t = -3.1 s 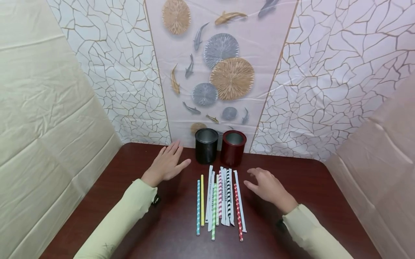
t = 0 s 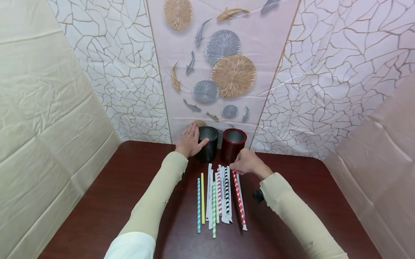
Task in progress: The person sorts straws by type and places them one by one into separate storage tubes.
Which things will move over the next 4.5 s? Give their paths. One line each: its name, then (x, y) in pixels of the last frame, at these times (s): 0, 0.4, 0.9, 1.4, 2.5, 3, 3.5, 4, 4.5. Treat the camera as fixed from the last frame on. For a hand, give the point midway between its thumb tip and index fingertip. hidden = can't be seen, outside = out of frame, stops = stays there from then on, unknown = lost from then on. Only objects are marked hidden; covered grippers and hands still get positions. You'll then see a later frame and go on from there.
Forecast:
red patterned paper straw: (239, 196) (240, 175) (234, 134) (223, 115) (212, 136) stops
right hand: (236, 168) (239, 144) (241, 107) (236, 97) (227, 118) (238, 124) (244, 143) (238, 154) (232, 165)

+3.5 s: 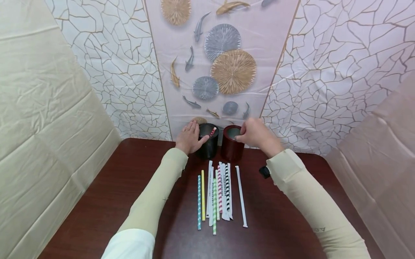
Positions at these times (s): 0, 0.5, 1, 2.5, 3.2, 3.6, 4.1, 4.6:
black and white striped straw: (227, 189) (227, 189) (227, 189) (229, 193) (233, 190) (238, 180) (242, 160) (237, 129)
right hand: (244, 140) (239, 152) (233, 163) (231, 170) (233, 167) (234, 156) (241, 139) (240, 106)

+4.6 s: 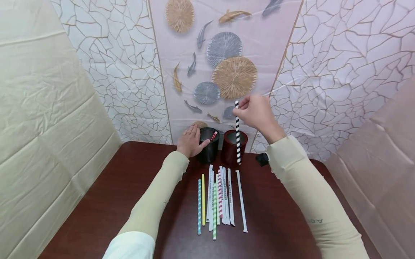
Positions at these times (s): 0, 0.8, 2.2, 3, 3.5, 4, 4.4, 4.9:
black and white striped straw: (238, 133) (224, 108) (216, 131) stops
right hand: (241, 110) (236, 94) (228, 115) (232, 149) (226, 165) (225, 169) stops

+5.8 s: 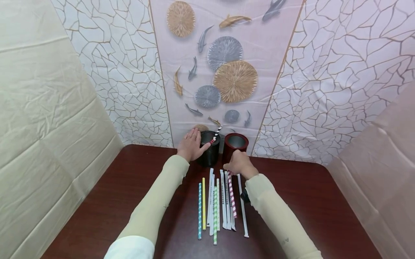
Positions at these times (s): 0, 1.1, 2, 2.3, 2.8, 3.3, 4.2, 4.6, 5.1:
pink and white striped straw: (231, 193) (240, 145) (221, 120) (217, 124) (213, 138) stops
right hand: (231, 168) (243, 118) (234, 105) (228, 112) (226, 116) (227, 122) (224, 169) (221, 178) (221, 181)

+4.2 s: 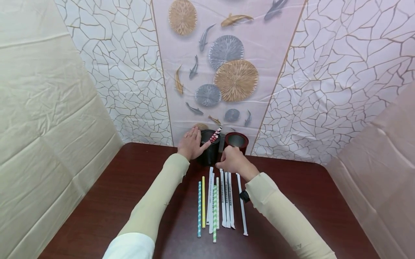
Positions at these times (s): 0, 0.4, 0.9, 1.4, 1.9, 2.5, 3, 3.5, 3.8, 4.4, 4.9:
pale cream paper straw: (218, 203) (218, 203) (218, 203) (219, 204) (220, 204) (229, 200) (232, 188) (229, 165) (226, 154) (224, 124) (221, 113)
right hand: (224, 168) (221, 177) (221, 180) (220, 181) (222, 181) (230, 177) (232, 166) (231, 142) (230, 131) (231, 104) (230, 94)

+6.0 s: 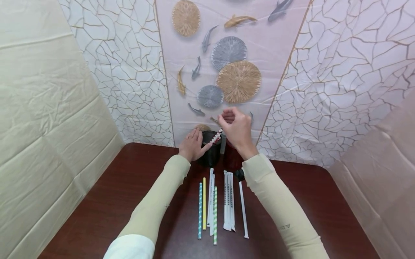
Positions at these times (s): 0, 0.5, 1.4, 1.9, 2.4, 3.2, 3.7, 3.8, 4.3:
right hand: (224, 114) (230, 114) (227, 150) (224, 175) (223, 192) (222, 197) (222, 197) (222, 197) (224, 194)

